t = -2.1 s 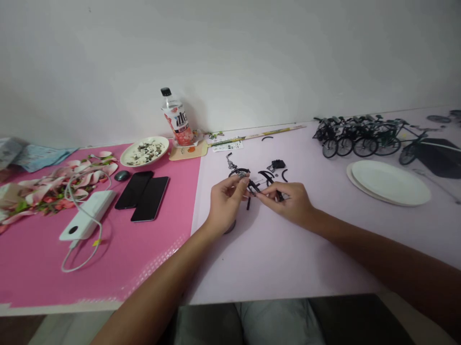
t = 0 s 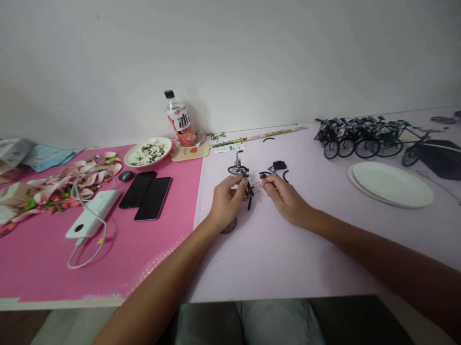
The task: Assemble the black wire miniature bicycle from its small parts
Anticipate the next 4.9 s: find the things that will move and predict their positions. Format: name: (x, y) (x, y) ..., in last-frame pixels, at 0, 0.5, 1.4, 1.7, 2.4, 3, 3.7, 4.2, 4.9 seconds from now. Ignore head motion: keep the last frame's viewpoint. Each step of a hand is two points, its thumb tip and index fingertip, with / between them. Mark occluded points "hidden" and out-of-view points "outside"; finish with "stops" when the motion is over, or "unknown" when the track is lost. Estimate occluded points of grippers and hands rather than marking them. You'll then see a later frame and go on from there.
small black screwdriver: (265, 182) (264, 189) (274, 188) (271, 187) (264, 183) (267, 188) (268, 190) (270, 191) (269, 195)
left hand: (249, 180)/(252, 180) (250, 181)/(251, 180) (250, 182)/(252, 180) (250, 182)/(252, 180) (248, 179)/(249, 181) (252, 184)/(254, 180) (256, 188)/(260, 190) (258, 186)/(255, 186) (261, 188)/(254, 190)
right hand: (265, 185)/(262, 189) (257, 199)/(252, 199) (263, 190)/(266, 192) (267, 182)/(266, 196) (272, 182)/(269, 193) (260, 193)/(261, 195) (259, 196)/(260, 197) (264, 191)/(258, 191) (263, 190)/(257, 193)

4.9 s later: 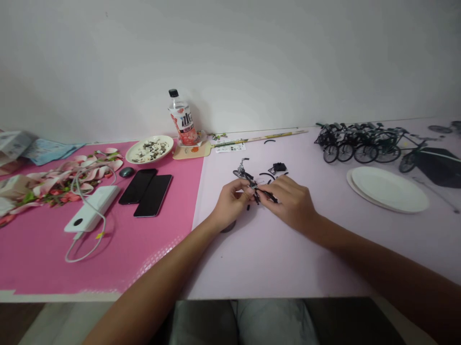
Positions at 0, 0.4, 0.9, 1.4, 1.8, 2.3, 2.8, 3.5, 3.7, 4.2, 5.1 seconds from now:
small black screwdriver: (269, 196) (270, 196) (271, 194) (272, 195) (270, 192) (267, 189) (264, 187) (261, 184) (261, 184) (261, 184) (263, 187)
silver miniature bicycle rack: hidden hidden hidden (259, 190) (253, 224) (253, 224) (253, 224) (253, 224) (253, 224) (254, 225) (260, 188)
left hand: (261, 188)/(254, 190) (260, 187)/(251, 189) (256, 185)/(250, 188) (261, 187)/(253, 190) (261, 189)/(254, 191) (260, 188)/(255, 189) (259, 185)/(256, 187) (253, 181)/(248, 183) stops
right hand: (262, 191)/(257, 193) (260, 194)/(258, 197) (261, 193)/(258, 195) (264, 189)/(263, 194) (263, 192)/(258, 193) (265, 190)/(260, 190) (268, 190)/(257, 194) (261, 209)/(253, 217) (259, 214)/(246, 226) (257, 216)/(255, 225) (264, 194)/(260, 194)

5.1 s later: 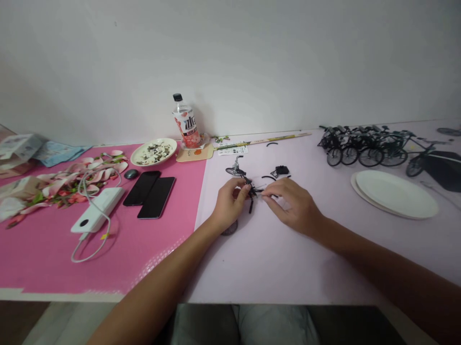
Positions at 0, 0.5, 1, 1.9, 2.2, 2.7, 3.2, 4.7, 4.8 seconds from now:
small black screwdriver: (265, 191) hidden hidden hidden hidden (269, 194) (272, 199) hidden hidden
left hand: (252, 185)/(249, 186) (259, 191)/(257, 191) (259, 191)/(256, 193) (259, 195)/(257, 195) (258, 194)/(257, 193) (257, 188)/(253, 190) (260, 188)/(256, 191) (255, 184)/(258, 188) (252, 184)/(258, 187)
right hand: (266, 198)/(262, 198) (267, 192)/(266, 195) (267, 193)/(264, 197) (264, 196)/(262, 201) (258, 202)/(259, 197) (263, 194)/(258, 194) (265, 195)/(260, 199) (257, 204)/(256, 194) (257, 205)/(256, 191)

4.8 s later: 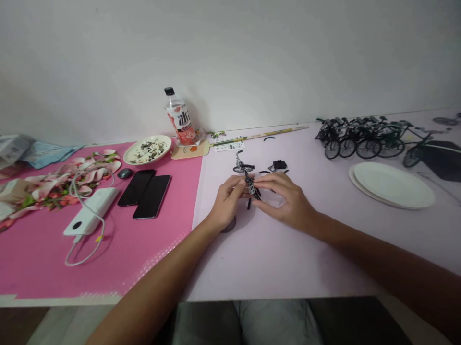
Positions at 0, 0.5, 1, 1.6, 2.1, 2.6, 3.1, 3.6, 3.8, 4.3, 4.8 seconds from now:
black miniature bicycle frame: (246, 179) (247, 176) (241, 172) (242, 172) (242, 172) (240, 171) (249, 175) (250, 176) (250, 176) (251, 176) (256, 178)
silver miniature bicycle rack: (250, 186) (238, 184) (230, 180) (231, 181) (231, 181) (230, 180) (236, 189) (238, 191) (238, 191) (239, 191) (245, 193)
left hand: (249, 180)/(255, 182) (251, 182)/(252, 177) (242, 176)/(242, 172) (243, 177)/(244, 174) (244, 178)/(245, 174) (241, 177)/(242, 173) (247, 184)/(250, 181) (249, 186)/(252, 182) (249, 186)/(252, 182) (250, 187)/(253, 184) (255, 190)/(258, 190)
right hand: (255, 201)/(253, 187) (254, 204)/(250, 182) (255, 202)/(250, 202) (258, 197)/(257, 197) (259, 194)/(259, 197) (269, 181)/(264, 184) (266, 183)/(261, 185) (267, 183)/(261, 185) (267, 183)/(260, 185) (265, 185)/(259, 185) (267, 186)/(259, 180)

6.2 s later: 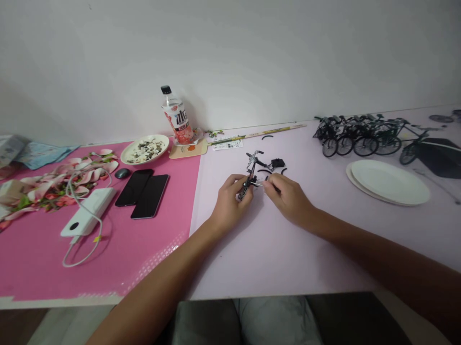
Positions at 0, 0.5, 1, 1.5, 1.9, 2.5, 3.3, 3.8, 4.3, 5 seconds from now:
black miniature bicycle frame: (251, 174) (250, 174) (239, 170) (234, 169) (232, 167) (231, 165) (232, 164) (223, 160) (224, 161) (242, 166)
small black screwdriver: (264, 186) (263, 185) (279, 166) (296, 157) (293, 165) stops
silver miniature bicycle rack: (242, 192) (241, 191) (226, 178) hidden hidden hidden hidden hidden hidden hidden
left hand: (252, 187)/(257, 178) (251, 186)/(257, 178) (240, 176)/(242, 171) (231, 170)/(231, 167) (231, 174)/(230, 171) (230, 172)/(228, 169) (233, 173)/(229, 170) (230, 170)/(222, 171) (231, 169)/(222, 171) (249, 178)/(238, 176)
right hand: (265, 183)/(277, 194) (262, 186)/(272, 193) (276, 166)/(281, 174) (295, 157)/(297, 160) (295, 166)/(297, 166) (263, 185)/(260, 183) (263, 181)/(262, 184) (263, 180)/(264, 186) (257, 191)/(260, 195) (253, 192)/(258, 195)

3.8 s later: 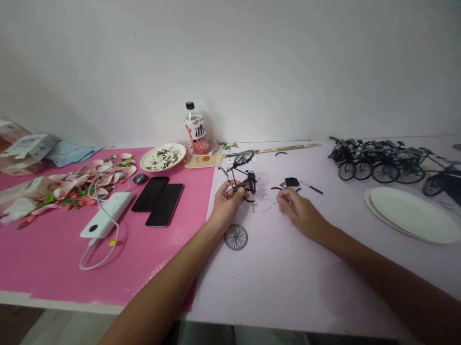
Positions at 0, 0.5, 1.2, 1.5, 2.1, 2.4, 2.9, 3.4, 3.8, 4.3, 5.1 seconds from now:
black miniature bicycle frame: (241, 176) (242, 177) (260, 184) (261, 185) (240, 175) (234, 176) (234, 176) (234, 177) stops
left hand: (248, 188)/(238, 186) (249, 187)/(238, 186) (268, 198)/(255, 194) (268, 199)/(255, 195) (247, 184)/(235, 183) (240, 182)/(231, 182) stops
right hand: (278, 199)/(279, 205) (272, 210)/(274, 213) (269, 210)/(272, 213) (269, 209)/(273, 213) (293, 185)/(292, 189) (281, 198)/(279, 200) (288, 191)/(287, 193) (274, 203)/(273, 205) (232, 237)/(231, 238) (236, 238)/(235, 241) (234, 257)/(238, 245)

